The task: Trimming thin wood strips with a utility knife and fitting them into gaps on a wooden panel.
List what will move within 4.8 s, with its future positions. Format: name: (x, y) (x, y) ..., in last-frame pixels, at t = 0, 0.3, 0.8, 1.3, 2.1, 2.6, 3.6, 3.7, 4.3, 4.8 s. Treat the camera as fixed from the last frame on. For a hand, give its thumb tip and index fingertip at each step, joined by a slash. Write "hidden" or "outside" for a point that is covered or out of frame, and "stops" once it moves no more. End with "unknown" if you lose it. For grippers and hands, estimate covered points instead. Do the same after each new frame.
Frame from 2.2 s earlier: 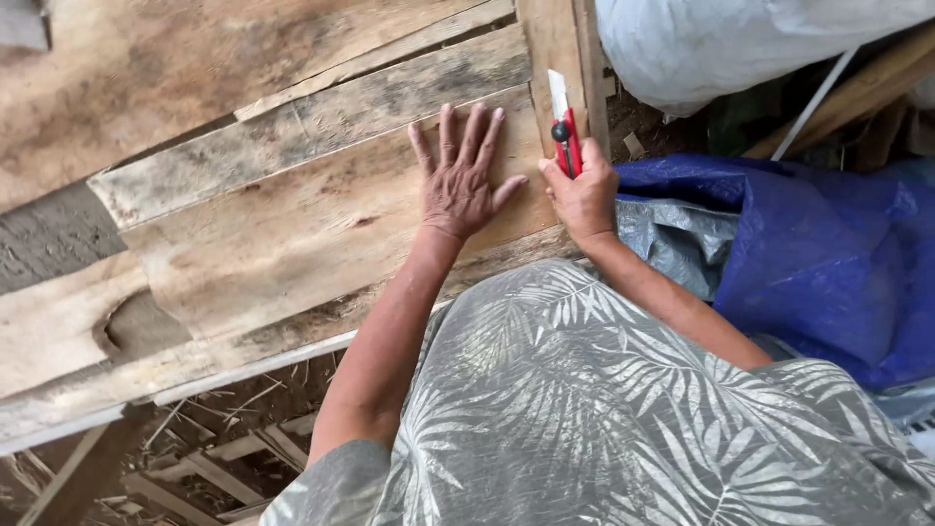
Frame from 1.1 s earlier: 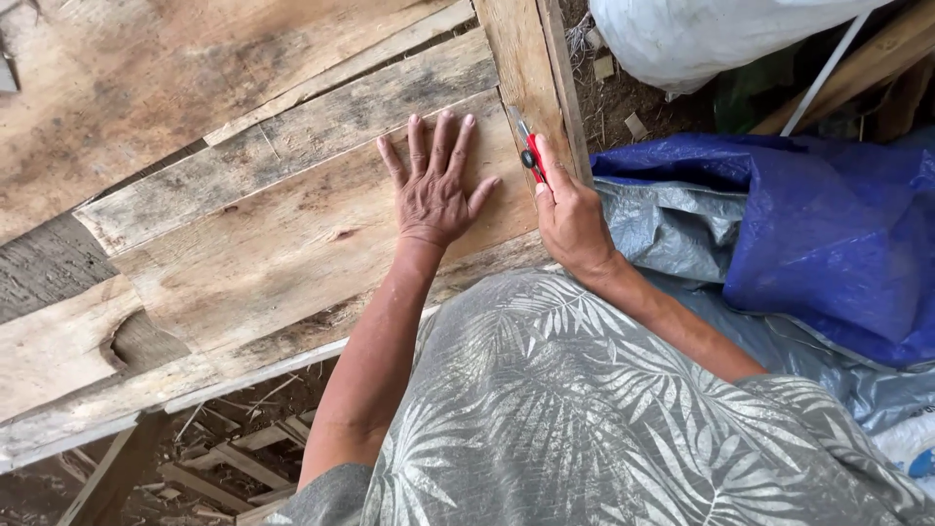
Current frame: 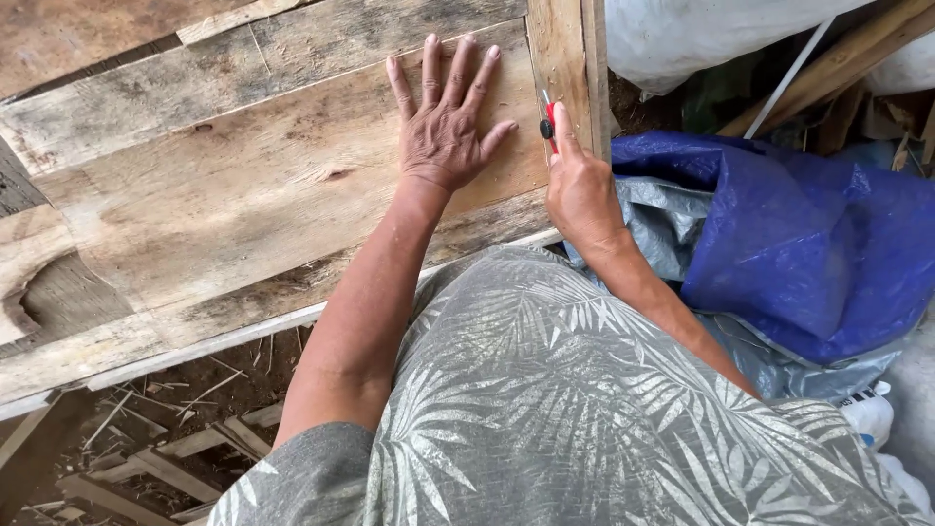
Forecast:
red utility knife: (551, 124) (550, 137) (555, 166) (559, 189) (572, 215) (555, 96) (547, 122) (548, 127) (551, 150) (556, 172)
right hand: (557, 159)/(561, 102) (556, 171)/(562, 119) (562, 199)/(563, 148) (567, 219)/(569, 172) (582, 248)/(576, 204) (566, 130)/(565, 75) (558, 158)/(556, 103) (556, 162)/(558, 106) (558, 187)/(562, 133) (562, 207)/(564, 155)

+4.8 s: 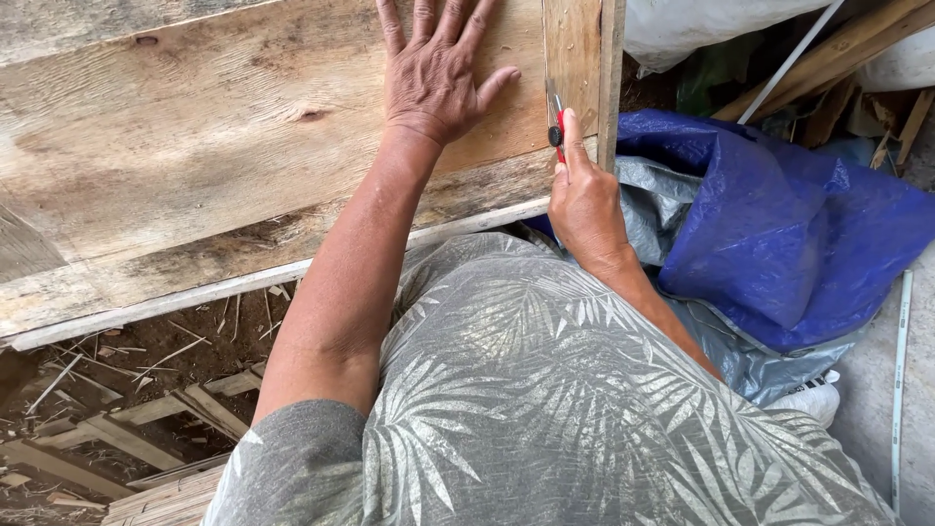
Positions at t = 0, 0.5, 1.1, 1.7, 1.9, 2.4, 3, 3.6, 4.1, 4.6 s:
red utility knife: (560, 130) (563, 148) (565, 175) (577, 121) (574, 56) (561, 39) (557, 74) (559, 108) (558, 146) (563, 171)
left hand: (521, 69)/outside (521, 66)/(488, 4) (518, 66)/(484, 9) (525, 67)/outside (525, 68)/outside (524, 67)/outside (522, 69)/outside (522, 69)/outside (520, 68)/outside (521, 66)/(489, 3)
right hand: (562, 170)/(570, 111) (564, 182)/(575, 131) (568, 213)/(575, 160) (581, 156)/(589, 106) (580, 93)/(592, 34) (567, 82)/(577, 14) (560, 114)/(573, 52) (564, 149)/(571, 88) (568, 185)/(570, 130) (570, 208)/(575, 158)

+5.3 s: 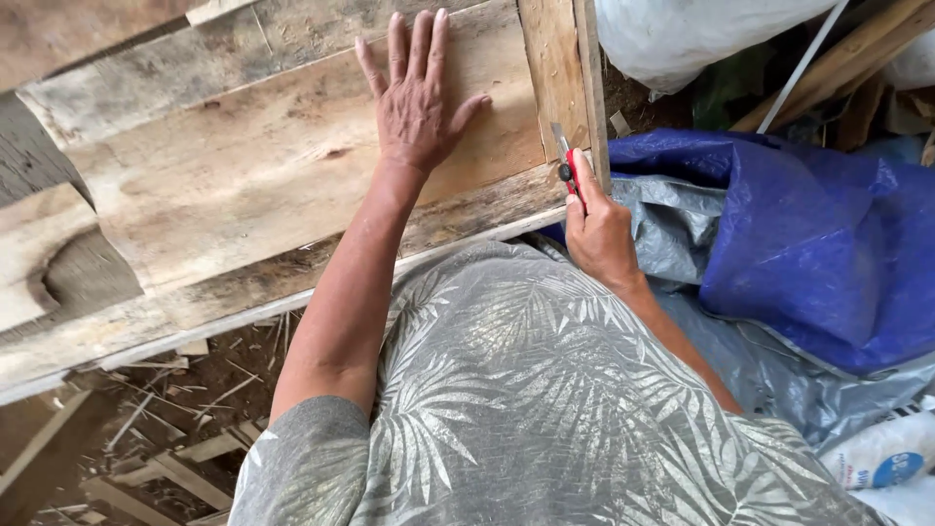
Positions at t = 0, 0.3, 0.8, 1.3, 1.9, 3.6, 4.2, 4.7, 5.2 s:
red utility knife: (570, 169) (557, 137) (548, 134) (553, 163) (561, 188) (618, 173) (557, 160) (551, 159) (544, 158)
wide tan wood veneer strip: (314, 153) (312, 154) (312, 154) (312, 154) (312, 154) (327, 209) (304, 237) (288, 255) (330, 175)
left hand: (495, 96)/(441, 17) (521, 113)/(508, 53) (522, 111)/(509, 51) (523, 114)/(509, 53) (526, 110)/(510, 50) (360, 52)/(342, 79) unknown
right hand: (576, 198)/(576, 152) (563, 168)/(569, 118) (558, 167)/(555, 114) (567, 198)/(560, 149) (574, 222)/(570, 173) (599, 178)/(614, 167) (567, 182)/(562, 153) (558, 193)/(561, 158) (544, 195)/(552, 158)

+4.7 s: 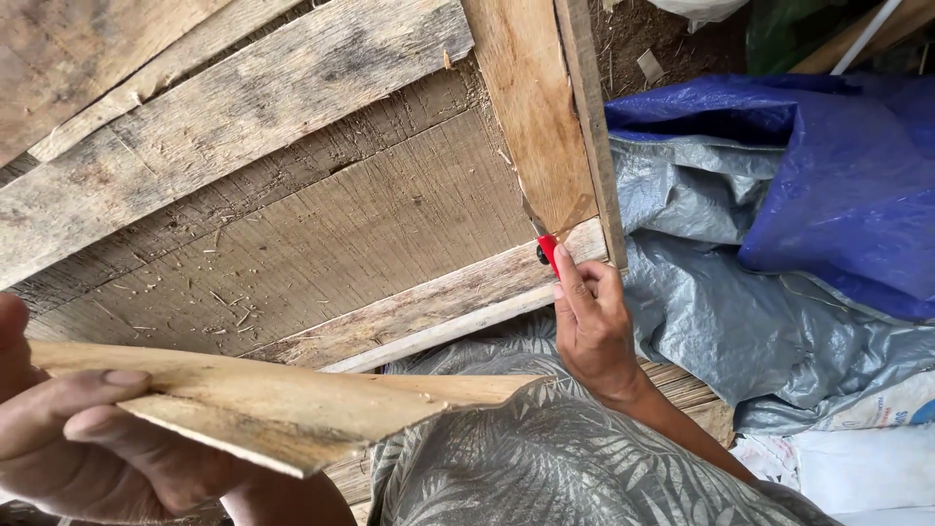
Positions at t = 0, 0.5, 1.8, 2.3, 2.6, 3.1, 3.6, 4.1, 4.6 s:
red utility knife: (548, 248) (537, 251) (543, 279) (541, 281) (532, 263) (530, 261) (524, 269) (543, 273) (541, 277)
wide tan wood veneer strip: (248, 397) (258, 374) (266, 335) (250, 320) (243, 321) (240, 319) (224, 231) (180, 189) (180, 189)
left hand: (87, 392)/(31, 380) (52, 461)/(106, 408) outside/(77, 418) outside/(55, 448) outside/(54, 470) outside/(42, 472) outside (484, 220)/(491, 207) (495, 211)/(511, 177)
right hand: (558, 290)/(559, 253) (540, 296)/(547, 257) (538, 314)/(560, 267) (537, 316)/(563, 269) (528, 301)/(551, 252) (528, 298)/(551, 255) (526, 308)/(540, 252) (545, 318)/(556, 265) (541, 315)/(557, 269)

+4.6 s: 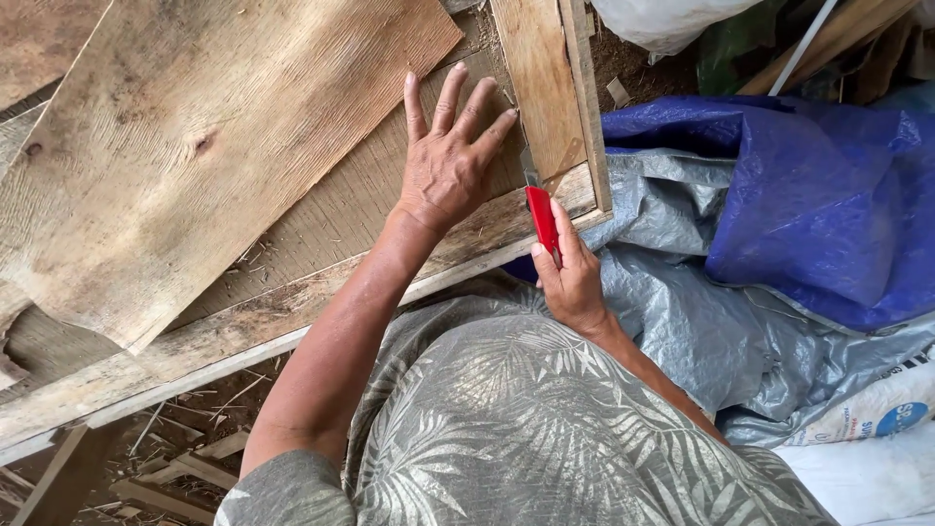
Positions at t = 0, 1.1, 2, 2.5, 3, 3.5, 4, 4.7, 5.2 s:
red utility knife: (539, 209) (609, 198) (621, 169) (681, 132) (686, 129) (677, 134) (672, 132) outside (512, 55)
wide tan wood veneer strip: (207, 142) (207, 142) (207, 142) (207, 142) (207, 142) (207, 142) (207, 142) (246, 125) (271, 218)
left hand: (500, 146)/(516, 111) (540, 151)/(512, 108) (510, 124)/(509, 129) (365, 205)/(358, 195) (418, 104)/(377, 79) (505, 73)/(509, 73) (416, 198)/(417, 200) (90, 90)/(70, 82) (137, 130)/(129, 138)
right hand: (540, 244)/(554, 202) (595, 237)/(601, 208) (608, 208)/(612, 180) (636, 170)/(655, 157) (628, 157)/(647, 151) (622, 158)/(639, 152) (624, 152)/(644, 149) (415, 3)/outside (483, 104)/(500, 96)

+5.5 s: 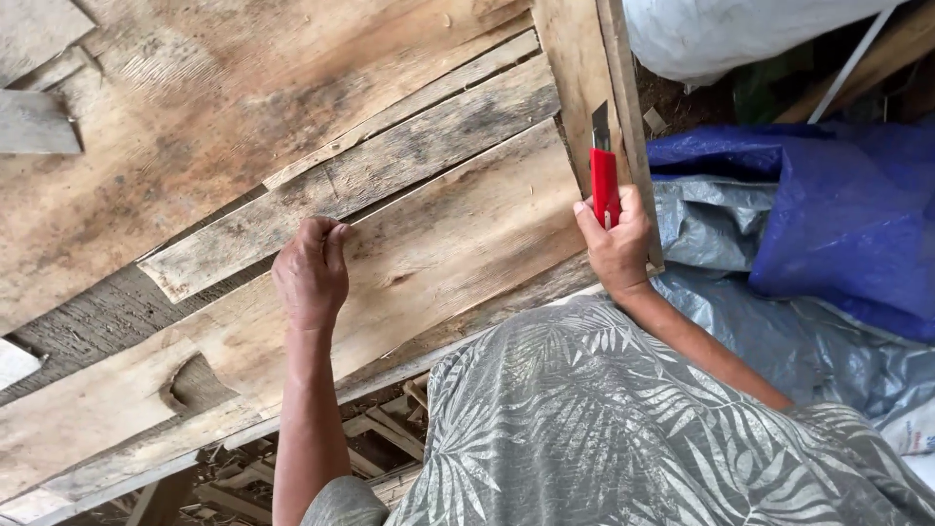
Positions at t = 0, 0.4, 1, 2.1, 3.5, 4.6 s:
red utility knife: (603, 174) (604, 174) (601, 177) (585, 143) (618, 158) (604, 160)
wide tan wood veneer strip: (392, 278) (391, 273) (396, 275) (392, 262) (406, 267) (395, 249)
left hand: (344, 229)/(336, 236) (350, 221)/(342, 228) (355, 224)/(349, 228) (220, 332)/(234, 332) (234, 324)/(212, 337) (235, 316)/(188, 336)
right hand: (579, 206)/(593, 206) (580, 202)/(597, 205) (581, 204)/(602, 205) (573, 184)/(596, 174) (595, 195)/(615, 192) (585, 190)/(606, 186)

